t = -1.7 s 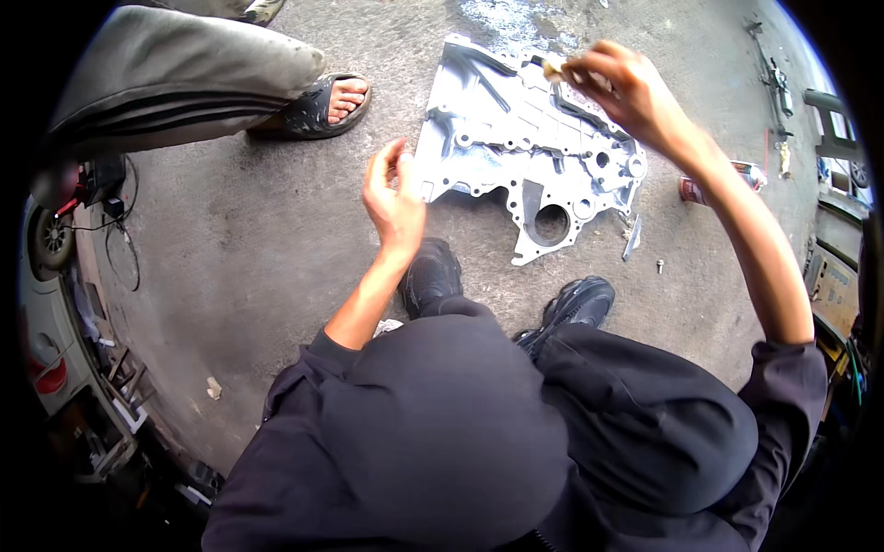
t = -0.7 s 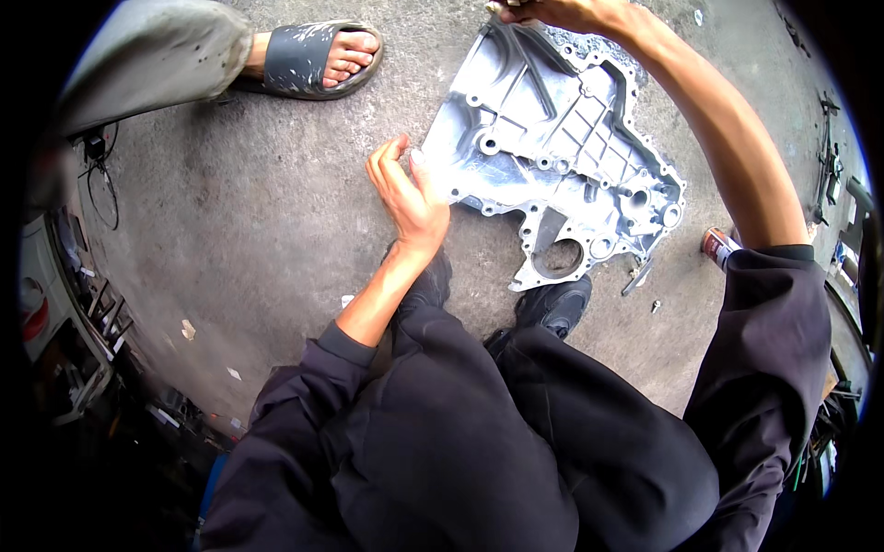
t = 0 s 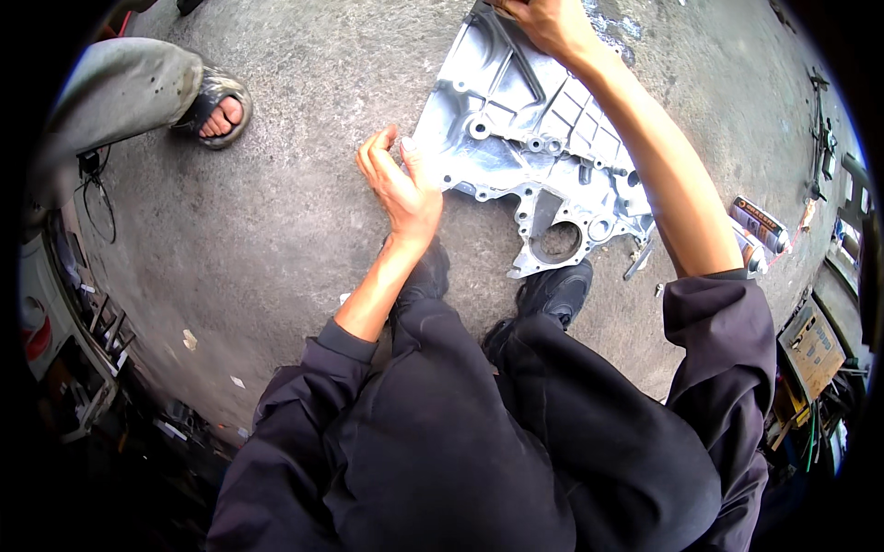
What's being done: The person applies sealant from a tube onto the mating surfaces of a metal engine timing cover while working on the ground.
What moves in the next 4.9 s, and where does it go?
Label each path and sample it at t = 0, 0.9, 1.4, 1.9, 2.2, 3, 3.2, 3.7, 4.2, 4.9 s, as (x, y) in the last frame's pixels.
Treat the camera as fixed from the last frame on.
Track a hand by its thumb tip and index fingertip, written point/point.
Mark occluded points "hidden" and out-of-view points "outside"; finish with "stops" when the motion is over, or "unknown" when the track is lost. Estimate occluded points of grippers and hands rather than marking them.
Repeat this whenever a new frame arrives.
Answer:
crumpled off-white wiping rag: hidden (564, 37) (560, 29) (621, 63) (647, 100) (618, 77) (620, 72) (606, 68) (656, 69) (615, 94)
right hand: outside (572, 32)/(572, 40) (553, 31)/(555, 19) (620, 53)/(623, 47) (649, 82)/(654, 77) (622, 77)/(631, 86) (625, 80)/(635, 81) (622, 75)/(627, 79) (662, 67)/(662, 68) (625, 106)/(619, 98)

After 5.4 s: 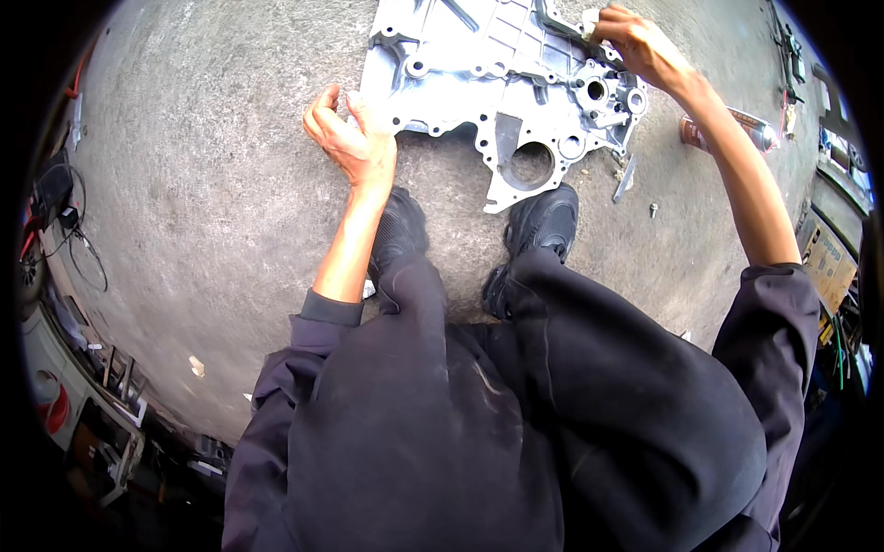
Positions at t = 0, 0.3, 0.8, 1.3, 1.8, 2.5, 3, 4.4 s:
crumpled off-white wiping rag: (590, 23) (597, 28) (610, 37) (602, 37) (648, 62) (643, 76) (646, 115) (642, 91)
right hand: (611, 53)/(605, 49) (579, 0)/outside (619, 64)/(606, 53) (630, 64)/(615, 50) (657, 87)/(640, 71) (647, 91)/(642, 79) (651, 119)/(647, 109) (644, 89)/(646, 80)

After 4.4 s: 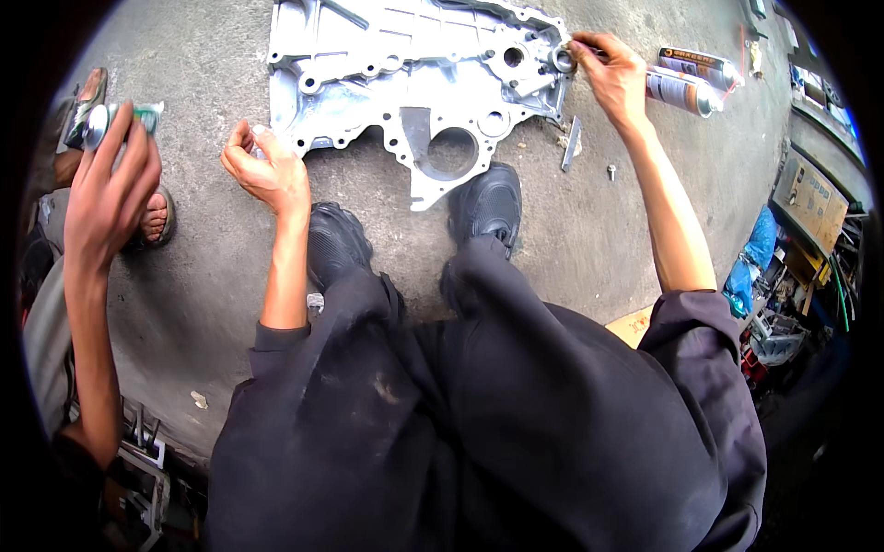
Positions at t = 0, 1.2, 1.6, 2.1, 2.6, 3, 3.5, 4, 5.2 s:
crumpled off-white wiping rag: (572, 48) (594, 63) (564, 98) (576, 98) (515, 127) (531, 116) (544, 127) (486, 144) (295, 148)
left hand: (263, 131)/(247, 129) (264, 129)/(248, 125) (262, 130)/(246, 126) (263, 132)/(246, 126) (261, 130)/(244, 125) (264, 131)/(247, 125) (264, 133)/(248, 126) (261, 136)/(240, 128) (250, 196)/(264, 181)
right hand: (574, 45)/(575, 36) (598, 73)/(592, 54) (571, 111)/(562, 91) (579, 116)/(574, 96) (523, 144)/(516, 127) (533, 128)/(531, 110) (553, 144)/(539, 125) (503, 151)/(490, 139) (307, 152)/(290, 143)

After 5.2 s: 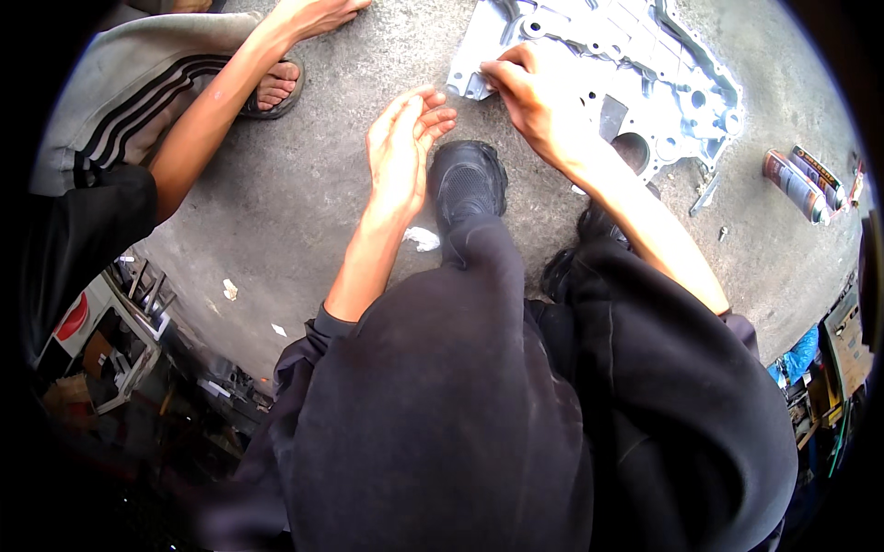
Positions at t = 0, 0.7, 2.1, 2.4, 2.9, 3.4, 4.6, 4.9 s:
crumpled off-white wiping rag: (486, 76) (556, 104) (600, 118) (582, 104) (601, 108) (606, 113) (600, 104) (609, 107)
left hand: (414, 100)/(430, 93) (474, 93)/(470, 71) (425, 138)/(411, 134) (486, 106)/(475, 86) (497, 92)/(496, 81) (479, 94)/(479, 84) (496, 84)/(502, 73) (494, 75)/(505, 63)
right hand: (496, 86)/(483, 68) (564, 103)/(559, 89) (601, 120)/(605, 99) (587, 102)/(591, 78) (604, 112)/(613, 89) (612, 110)/(618, 90) (604, 104)/(612, 83) (612, 104)/(619, 84)

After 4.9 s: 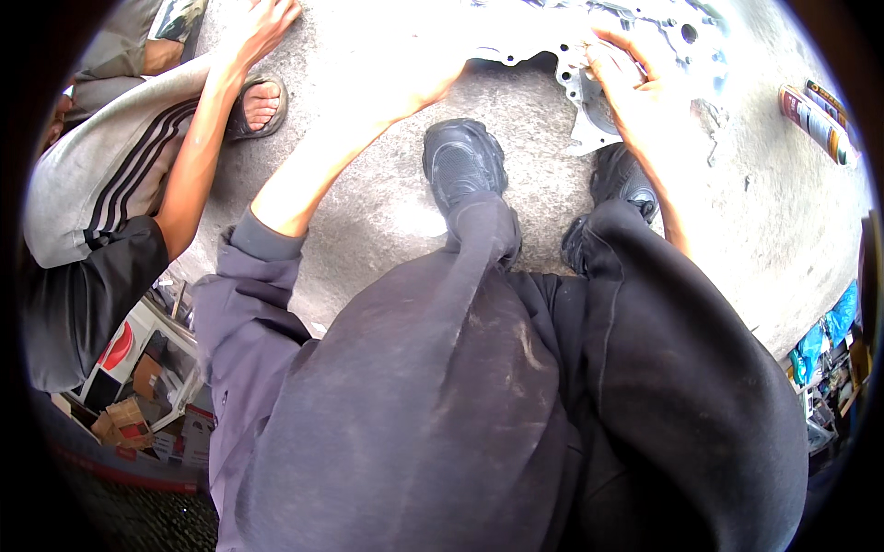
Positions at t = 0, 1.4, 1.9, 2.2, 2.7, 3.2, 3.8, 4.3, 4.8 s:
crumpled off-white wiping rag: (584, 57) (558, 66) (636, 71) (696, 125) (752, 127) (695, 140) (594, 68) (636, 148) (747, 147)
left hand: (457, 49)/(464, 34) (396, 86)/(390, 67) (403, 79)/(397, 61) (413, 71)/(402, 59) (413, 68)/(396, 61) (413, 68)/(400, 59) (416, 69)/(399, 60) (418, 73)/(399, 61) (407, 77)/(391, 63)
right hand: (585, 52)/(591, 29) (570, 55)/(558, 37) (623, 75)/(620, 59) (664, 118)/(663, 103) (679, 99)/(683, 77) (664, 129)/(658, 102) (581, 82)/(576, 59) (622, 168)/(607, 145) (724, 160)/(719, 141)

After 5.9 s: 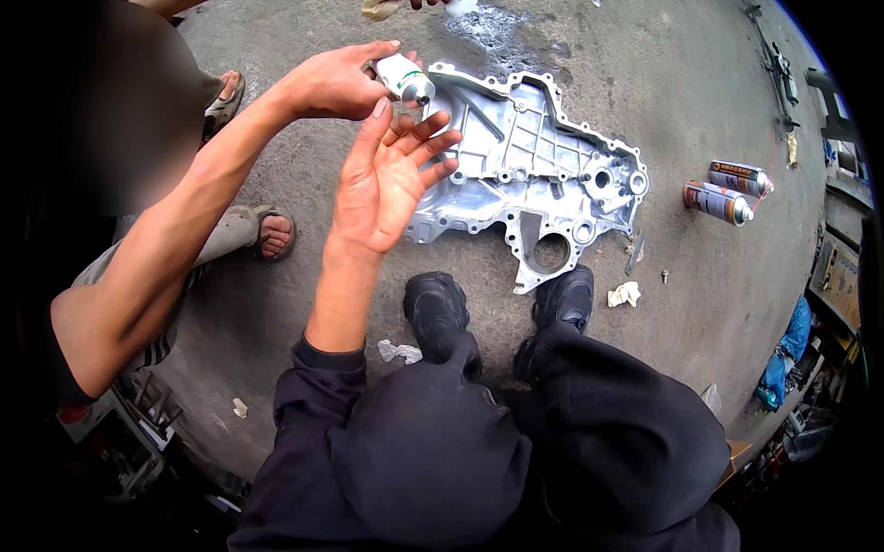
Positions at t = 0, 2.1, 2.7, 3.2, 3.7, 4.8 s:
white and green sealant tube: (403, 77) (403, 77) (403, 77) (425, 96) (539, 136) (473, 46)
left hand: (369, 109)/(420, 110) (388, 107)/(408, 109) (391, 107)/(411, 109) (393, 114)/(405, 127) (466, 171)/(489, 160) (428, 183)/(420, 171)

